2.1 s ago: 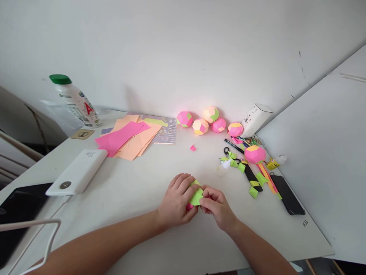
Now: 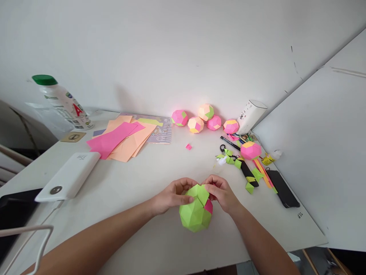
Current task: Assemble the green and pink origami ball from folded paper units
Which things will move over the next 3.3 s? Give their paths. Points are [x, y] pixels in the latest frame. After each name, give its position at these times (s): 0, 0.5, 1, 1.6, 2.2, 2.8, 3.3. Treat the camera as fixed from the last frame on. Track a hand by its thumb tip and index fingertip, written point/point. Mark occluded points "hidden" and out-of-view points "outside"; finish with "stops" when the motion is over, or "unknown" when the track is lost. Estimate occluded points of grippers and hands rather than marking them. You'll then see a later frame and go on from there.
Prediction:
green and pink origami ball: [196, 210] [195, 209] [195, 212] [195, 218] [193, 205] [197, 187] [192, 183]
green folded paper unit: [202, 195] [201, 195] [201, 195] [208, 182] [203, 173] stops
pink folded paper unit: hidden hidden hidden [218, 187] [212, 198] [220, 189] [218, 186]
left hand: [195, 198]/[199, 187] [194, 203]/[200, 184] [193, 203]/[200, 186] [192, 210]/[202, 189] [193, 199]/[198, 181] [195, 197]/[197, 173] [185, 173]/[187, 167]
right hand: [204, 185]/[208, 190] [203, 186]/[206, 191] [203, 185]/[206, 190] [212, 174]/[214, 181] [196, 201]/[199, 201] [204, 186]/[204, 192] [203, 183]/[205, 181]

